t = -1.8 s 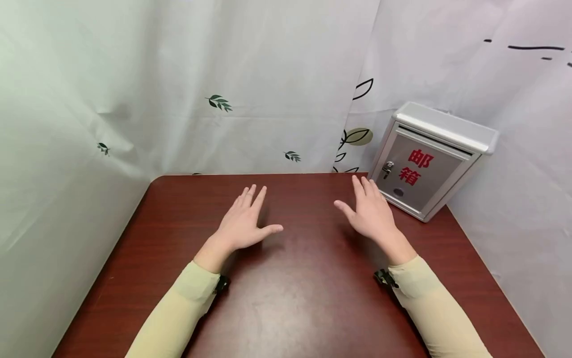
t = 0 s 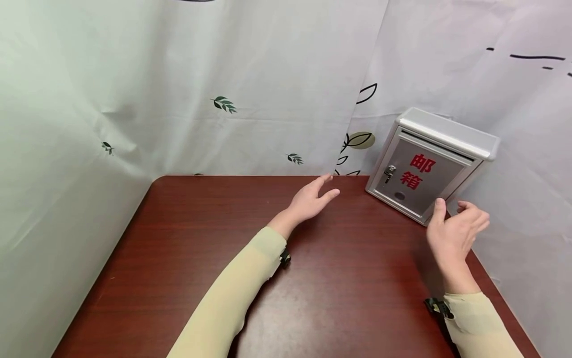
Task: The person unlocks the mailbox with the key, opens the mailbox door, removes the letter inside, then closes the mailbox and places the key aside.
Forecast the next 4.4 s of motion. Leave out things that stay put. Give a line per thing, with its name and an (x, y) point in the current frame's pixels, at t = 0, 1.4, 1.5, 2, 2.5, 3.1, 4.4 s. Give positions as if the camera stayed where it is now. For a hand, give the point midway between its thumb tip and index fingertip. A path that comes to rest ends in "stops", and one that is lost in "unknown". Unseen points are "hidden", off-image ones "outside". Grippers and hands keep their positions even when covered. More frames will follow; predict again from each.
silver metal mailbox with red characters: (428, 168) (428, 168) (427, 167) (427, 168) (427, 168) (416, 165) (413, 165)
bunch of black-headed keys: (389, 174) (389, 174) (389, 174) (389, 174) (390, 174) (378, 172) (375, 173)
left hand: (333, 182) (343, 180) (343, 181) (344, 181) (357, 175) (363, 168) (364, 170)
right hand: (455, 202) (467, 187) (466, 186) (461, 184) (461, 186) (449, 186) (445, 188)

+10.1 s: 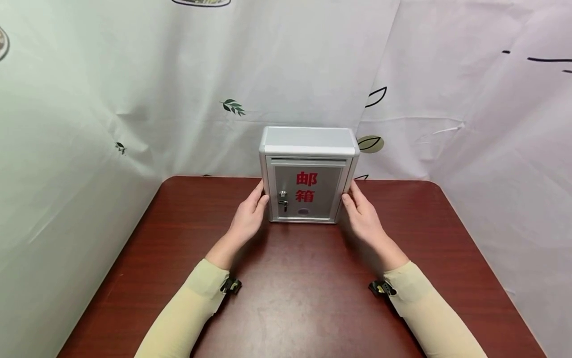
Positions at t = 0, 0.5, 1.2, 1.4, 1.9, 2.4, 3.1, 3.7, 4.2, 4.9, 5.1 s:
right hand: (344, 185) (350, 186) (320, 202) (310, 204) (291, 206) (280, 206) (275, 202) stops

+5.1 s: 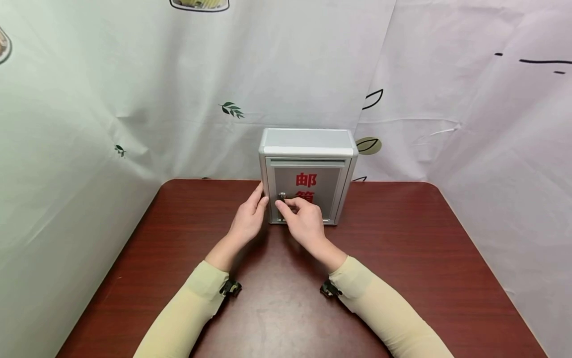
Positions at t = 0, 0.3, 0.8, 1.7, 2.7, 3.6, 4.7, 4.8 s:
bunch of black-headed keys: (282, 201) (282, 202) (279, 210) (280, 211) (282, 220) (289, 230) (300, 240) (302, 241)
right hand: (275, 203) (274, 203) (273, 204) (274, 208) (277, 216) (284, 228) (295, 240) (296, 241)

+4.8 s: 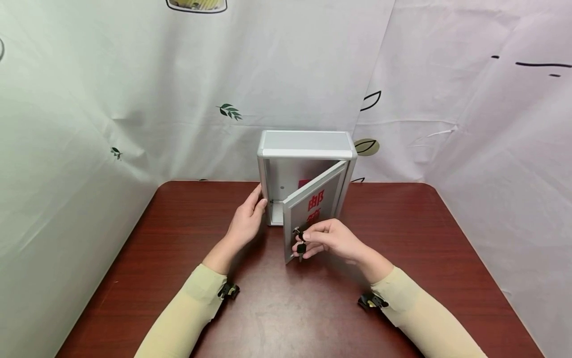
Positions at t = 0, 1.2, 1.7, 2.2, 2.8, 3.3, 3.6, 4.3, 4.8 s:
bunch of black-headed keys: (301, 244) (316, 252) (320, 253) (327, 256) (335, 257) (342, 258) (346, 258) (354, 259) (359, 259)
right hand: (295, 244) (313, 251) (317, 254) (324, 256) (333, 257) (341, 258) (344, 258) (352, 257) (357, 257)

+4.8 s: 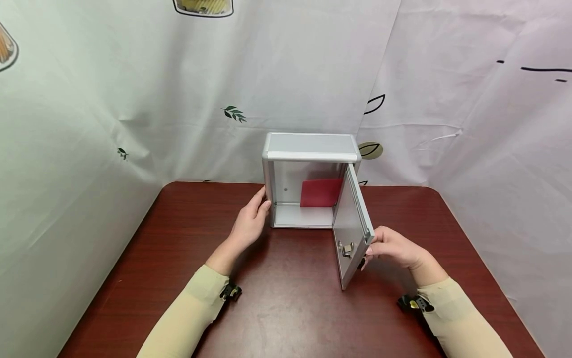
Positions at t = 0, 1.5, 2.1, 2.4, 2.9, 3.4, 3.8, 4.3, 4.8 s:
left hand: (263, 194) (253, 185) (277, 197) (282, 200) (289, 198) (296, 192) (302, 191) (309, 193) (311, 194)

